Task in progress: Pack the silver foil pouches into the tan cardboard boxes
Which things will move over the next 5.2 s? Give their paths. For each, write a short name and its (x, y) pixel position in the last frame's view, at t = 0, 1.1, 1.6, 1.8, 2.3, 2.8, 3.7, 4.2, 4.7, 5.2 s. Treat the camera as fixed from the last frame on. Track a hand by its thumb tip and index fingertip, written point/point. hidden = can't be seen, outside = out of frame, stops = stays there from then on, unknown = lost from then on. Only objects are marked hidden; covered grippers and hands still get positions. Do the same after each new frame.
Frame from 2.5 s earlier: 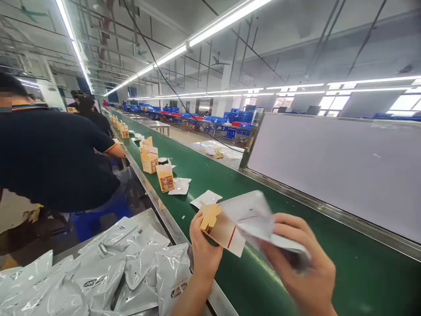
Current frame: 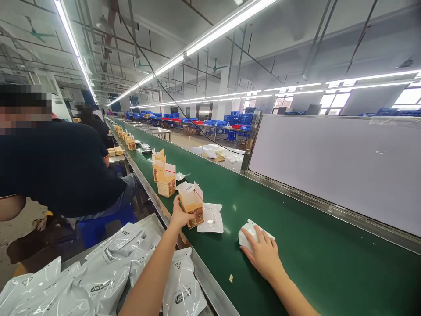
tan cardboard box: (166, 182) (166, 182) (166, 182) (166, 182) (188, 201) (226, 237) (249, 262) hidden hidden hidden
silver foil pouch: (210, 219) (210, 219) (210, 219) (210, 219) (254, 258) (276, 251) (260, 293) hidden hidden hidden
tan cardboard box: (159, 167) (159, 167) (159, 167) (159, 167) (159, 167) (159, 167) (159, 167) (159, 167) (208, 209) (251, 228)
silver foil pouch: hidden (205, 201) (205, 201) (205, 201) (205, 201) (205, 201) (205, 201) (205, 201) (205, 201) (330, 244)
right hand: (246, 245)/(243, 231) (252, 310)/(241, 293) unknown

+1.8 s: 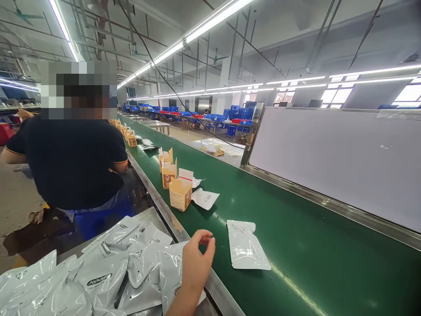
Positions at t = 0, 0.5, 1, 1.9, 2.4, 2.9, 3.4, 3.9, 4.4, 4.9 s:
tan cardboard box: (181, 192) (186, 195) (230, 230) (260, 255) hidden hidden hidden hidden hidden hidden
silver foil pouch: (247, 245) (252, 251) (277, 246) (261, 287) hidden hidden hidden hidden hidden hidden
tan cardboard box: (169, 174) (169, 174) (169, 174) (169, 174) (169, 174) (207, 204) (252, 225) (297, 278) hidden hidden
silver foil pouch: (205, 199) (205, 199) (205, 199) (205, 199) (205, 199) (205, 199) (340, 241) (255, 267) hidden hidden
left hand: (213, 238)/(212, 238) (196, 205)/(169, 192) (220, 246)/(210, 223) (237, 276)/(234, 248) (215, 237)/(200, 220) (204, 213)/(188, 186) (226, 244)/(220, 215) (240, 268)/(237, 246) (239, 258)/(224, 229) (215, 210)/(196, 187)

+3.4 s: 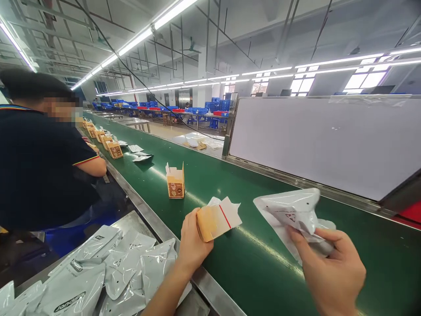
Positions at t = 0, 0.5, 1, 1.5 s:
tan cardboard box: (216, 219) (241, 269) hidden hidden
silver foil pouch: (293, 219) (231, 253) hidden hidden
left hand: (208, 237)/(201, 210) (222, 257)/(218, 237) (220, 248)/(206, 223) (197, 205)/(178, 185)
right hand: (286, 229)/(300, 234) (241, 302)/(218, 261) unknown

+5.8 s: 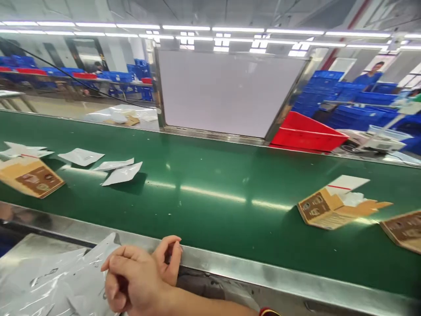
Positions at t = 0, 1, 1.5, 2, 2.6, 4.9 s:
tan cardboard box: (32, 177) (32, 177) (32, 177) (85, 198) (142, 220) hidden
silver foil pouch: (123, 174) (123, 174) (137, 186) (165, 203) (130, 212) hidden
left hand: (180, 240)/(180, 240) (174, 246)/(182, 246) (151, 237)/(157, 231) unknown
right hand: (107, 258)/(105, 268) outside (149, 189)/(153, 179) (182, 191)/(177, 186) (176, 211)/(173, 223) unknown

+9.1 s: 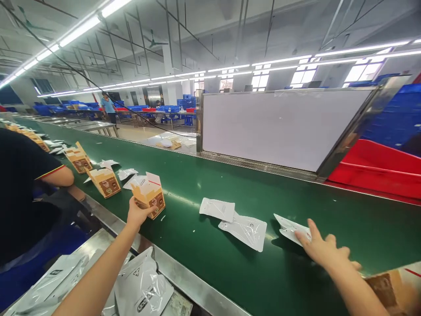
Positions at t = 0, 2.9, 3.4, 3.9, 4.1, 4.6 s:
tan cardboard box: (104, 181) (104, 181) (104, 181) (104, 181) (163, 209) (186, 225)
silver foil pouch: hidden outside (98, 278) (153, 243) hidden (181, 231)

